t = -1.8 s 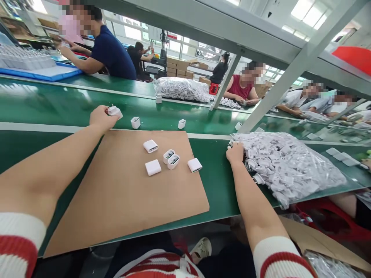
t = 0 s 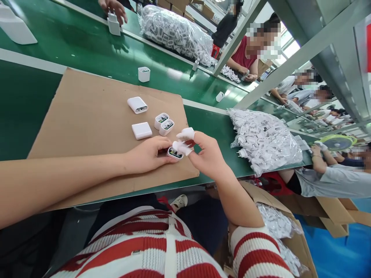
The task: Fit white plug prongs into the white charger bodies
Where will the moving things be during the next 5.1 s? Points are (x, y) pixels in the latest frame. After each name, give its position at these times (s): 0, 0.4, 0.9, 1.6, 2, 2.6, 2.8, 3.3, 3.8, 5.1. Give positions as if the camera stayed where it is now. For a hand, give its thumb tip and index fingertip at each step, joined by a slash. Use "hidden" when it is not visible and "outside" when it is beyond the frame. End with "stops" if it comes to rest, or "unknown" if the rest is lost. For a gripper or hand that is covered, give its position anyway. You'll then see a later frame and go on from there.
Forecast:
white charger body: (175, 154) (168, 151) (170, 151) (169, 150) (174, 146) (174, 152) (163, 104) (143, 72) (133, 57) (133, 57)
white charger body: (220, 97) (220, 97) (220, 97) (220, 97) (220, 97) (220, 97) (220, 97) (220, 97) (234, 68) (186, 156)
white plug prong cap: (180, 146) (183, 149) (184, 147) (171, 146) (173, 141) (168, 143) (148, 94) (137, 67) (132, 53) (132, 53)
white plug prong cap: hidden hidden hidden hidden hidden hidden hidden (223, 139) (237, 135) (193, 153)
left hand: (178, 159)/(177, 154) (177, 164)/(177, 146) (174, 162)/(176, 145) (174, 155)/(169, 155) (174, 151)/(174, 142) (170, 152)/(168, 141) (158, 109)/(155, 95) unknown
right hand: (183, 149)/(179, 140) (181, 149)/(183, 138) (188, 148)/(185, 138) (181, 149)/(174, 151) (178, 146)/(173, 143) (227, 149)/(225, 142) (239, 157)/(239, 152) (212, 141)/(217, 135) (228, 133)/(226, 132) (195, 155)/(189, 154)

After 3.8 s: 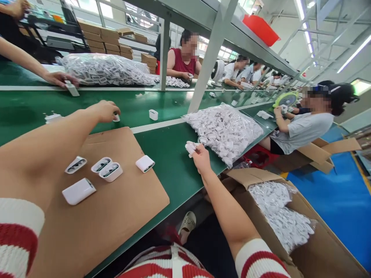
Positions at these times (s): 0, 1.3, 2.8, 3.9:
white charger body: (117, 117) (138, 206) hidden hidden
white charger body: (153, 114) (153, 114) hidden (99, 125)
white plug prong cap: (191, 148) (144, 197) hidden (30, 125)
left hand: (118, 116)/(118, 113) (158, 201)/(145, 198) unknown
right hand: (187, 147)/(187, 144) (156, 191)/(149, 193) (207, 148)/(206, 143) (189, 161)/(187, 156)

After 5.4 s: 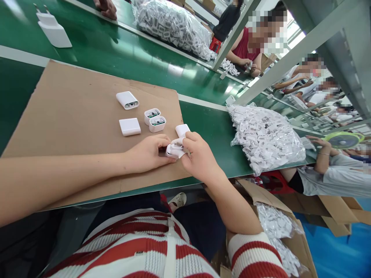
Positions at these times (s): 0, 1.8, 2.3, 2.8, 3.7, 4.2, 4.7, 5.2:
clear bag of white plug prongs: (267, 137) (267, 137) (267, 137) (267, 137) (271, 130) (267, 132) (269, 130) (266, 139)
right hand: (185, 153)/(183, 157) (245, 158)/(250, 153) (250, 148)/(248, 142) (246, 144)/(240, 141) (247, 152)/(244, 148) (249, 155)/(245, 153) (247, 145)/(247, 142) (223, 142)/(228, 141)

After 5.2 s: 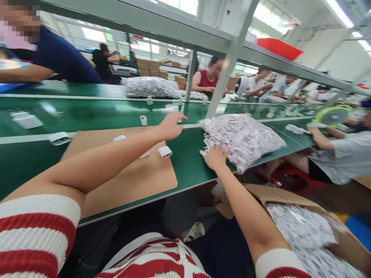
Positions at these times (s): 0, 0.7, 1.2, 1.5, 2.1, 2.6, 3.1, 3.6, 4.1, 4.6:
white charger body: (60, 138) (78, 133) (111, 155) stops
white charger body: (144, 120) (144, 120) (133, 114) (126, 109) (159, 167) (162, 169) (162, 169) (163, 169) (161, 170) (161, 172)
white plug prong cap: hidden hidden (203, 151) (203, 146) (193, 153) (173, 160) (166, 161) (169, 164) (159, 166) (161, 167)
left hand: (181, 125)/(186, 119) (94, 139)/(87, 136) (134, 126)/(127, 116) (135, 110)/(127, 105) (164, 175)/(168, 157) (164, 174)/(165, 169) (163, 174)/(165, 170) (164, 174)/(164, 172) (163, 175)/(163, 172) (163, 174)/(161, 175)
right hand: (206, 152)/(212, 150) (201, 156)/(201, 152) (203, 155)/(205, 151) (208, 151)/(204, 143) (195, 151)/(192, 151) (170, 159)/(175, 155) (164, 159)/(168, 158) (166, 160)/(168, 152) (165, 165)/(158, 160) (167, 167)/(160, 167)

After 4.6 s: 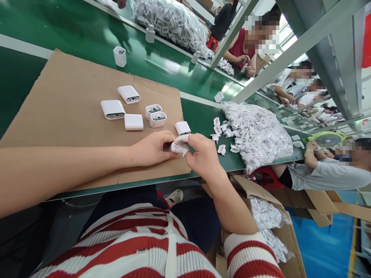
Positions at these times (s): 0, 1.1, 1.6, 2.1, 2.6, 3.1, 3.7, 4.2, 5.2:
white charger body: (176, 149) (35, 14) hidden hidden hidden hidden hidden hidden hidden
white charger body: (120, 56) (120, 56) (141, 83) (166, 115) (169, 148) (169, 149) (169, 148) (169, 147) (166, 147)
white plug prong cap: (179, 145) outside hidden hidden hidden hidden hidden hidden hidden
white plug prong cap: hidden (211, 140) (211, 139) (208, 140) (197, 149) (176, 144) (176, 141) (176, 142) (170, 143)
left hand: (181, 154)/(176, 153) (59, 22)/(32, 19) unknown
right hand: (186, 147)/(179, 145) (212, 146)/(211, 139) (216, 145)/(213, 141) (214, 143)/(209, 137) (199, 148)/(191, 142) (179, 146)/(175, 135) (180, 140)/(181, 133) (177, 143)/(179, 134) (178, 147)/(170, 147)

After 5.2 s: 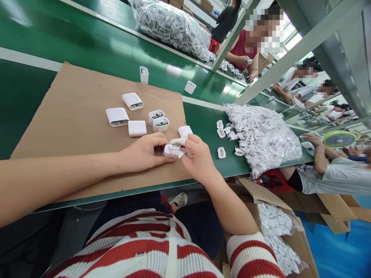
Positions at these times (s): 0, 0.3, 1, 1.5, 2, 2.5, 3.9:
white charger body: (170, 152) (170, 153) (170, 154) (93, 49) hidden hidden hidden
white charger body: (144, 75) (144, 75) (144, 75) (109, 63) (86, 56) hidden (174, 155)
white plug prong cap: (173, 148) (174, 147) (173, 147) (79, 35) hidden hidden hidden
white plug prong cap: (221, 153) (221, 153) (221, 153) (220, 149) (224, 150) (197, 142) (179, 152)
left hand: (176, 158)/(169, 154) (176, 157)/(168, 155) (176, 159)/(176, 148) (100, 62)/(85, 46) (92, 34)/(53, 23) unknown
right hand: (182, 152)/(174, 152) (183, 154)/(178, 158) (181, 154)/(176, 156) (221, 151)/(219, 145) (221, 147)/(225, 146) (216, 148)/(216, 140) (189, 156)/(181, 147)

